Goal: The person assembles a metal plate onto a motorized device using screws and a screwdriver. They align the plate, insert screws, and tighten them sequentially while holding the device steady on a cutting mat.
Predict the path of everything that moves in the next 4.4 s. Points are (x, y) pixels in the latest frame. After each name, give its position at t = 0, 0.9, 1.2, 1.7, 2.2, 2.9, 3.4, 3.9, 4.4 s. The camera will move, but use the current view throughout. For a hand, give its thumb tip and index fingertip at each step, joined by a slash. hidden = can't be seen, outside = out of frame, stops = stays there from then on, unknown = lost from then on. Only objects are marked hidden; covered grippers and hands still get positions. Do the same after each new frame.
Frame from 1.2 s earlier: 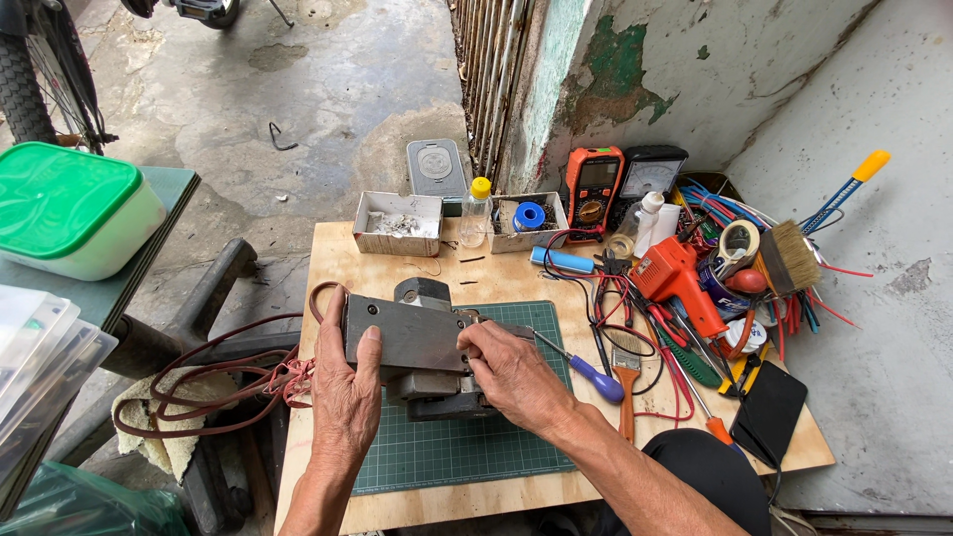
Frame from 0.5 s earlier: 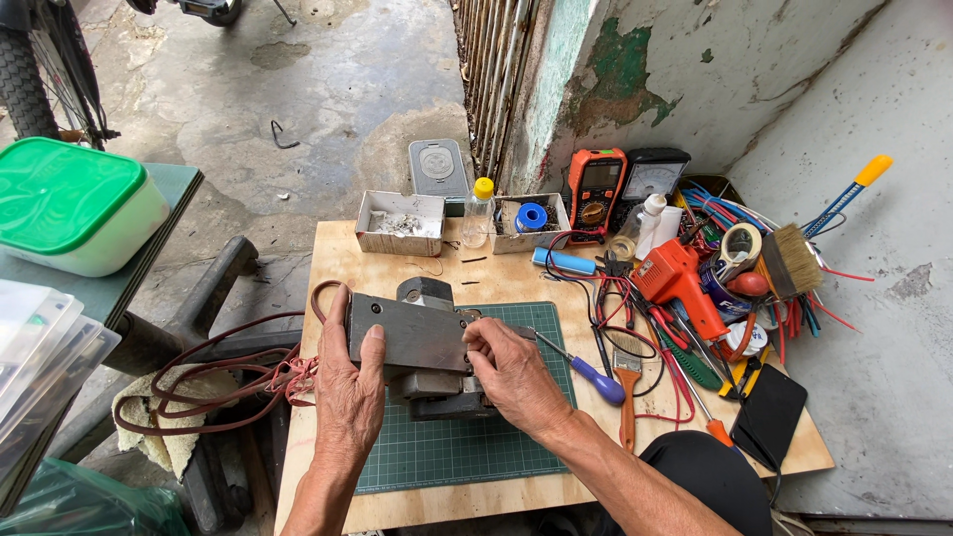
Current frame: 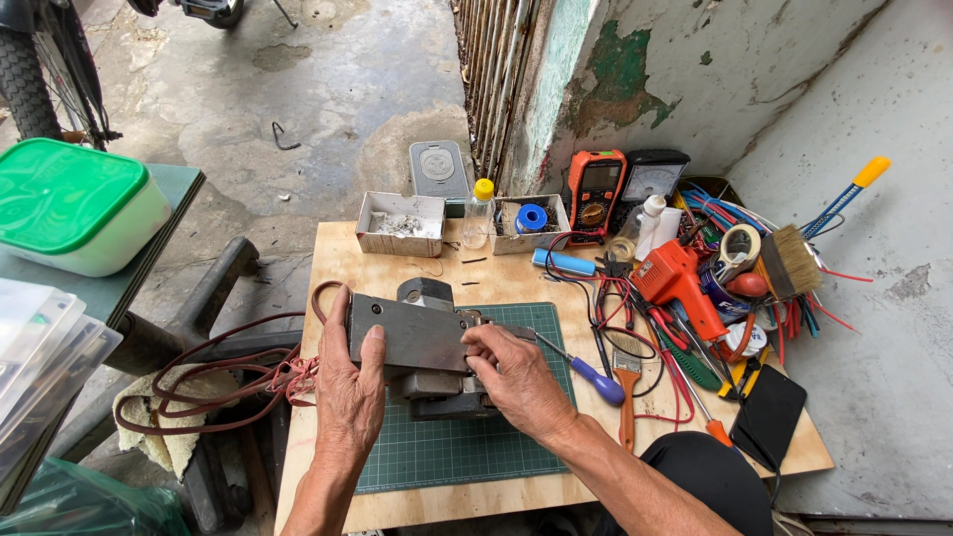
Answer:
right hand: (473, 358)/(464, 348) (465, 349)/(470, 353) (471, 355)/(474, 362) (471, 355)/(473, 360) (466, 355)/(478, 363) (470, 357)/(474, 362) (471, 357)/(473, 361) (470, 356)/(480, 363) (569, 388)/(571, 354)

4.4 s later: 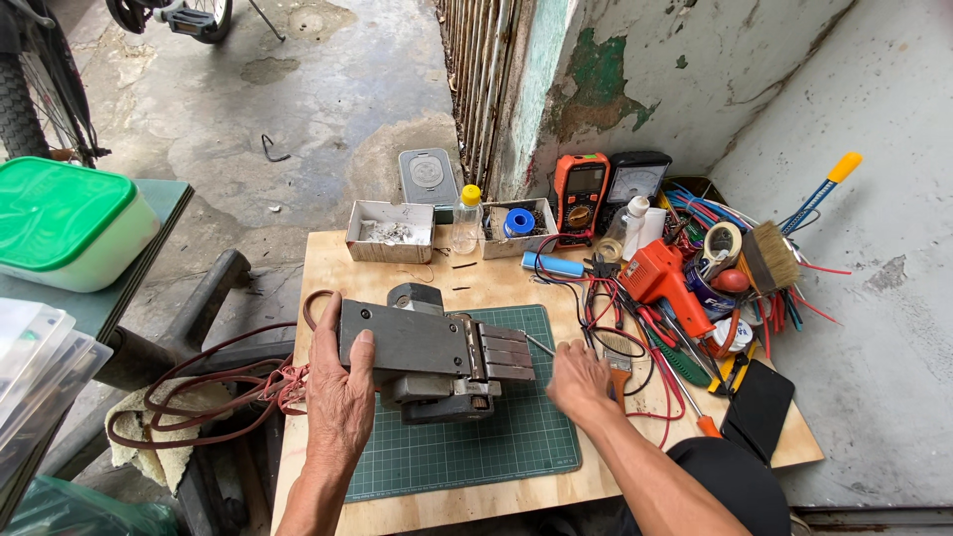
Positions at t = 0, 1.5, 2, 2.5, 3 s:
purple-handled screwdriver: (560, 357) (549, 339) (539, 334) (536, 328) (530, 324)
right hand: (561, 388)/(562, 355) (561, 321)/(573, 316) (554, 318)/(566, 313) (551, 325)/(545, 299) (536, 303)/(534, 279)

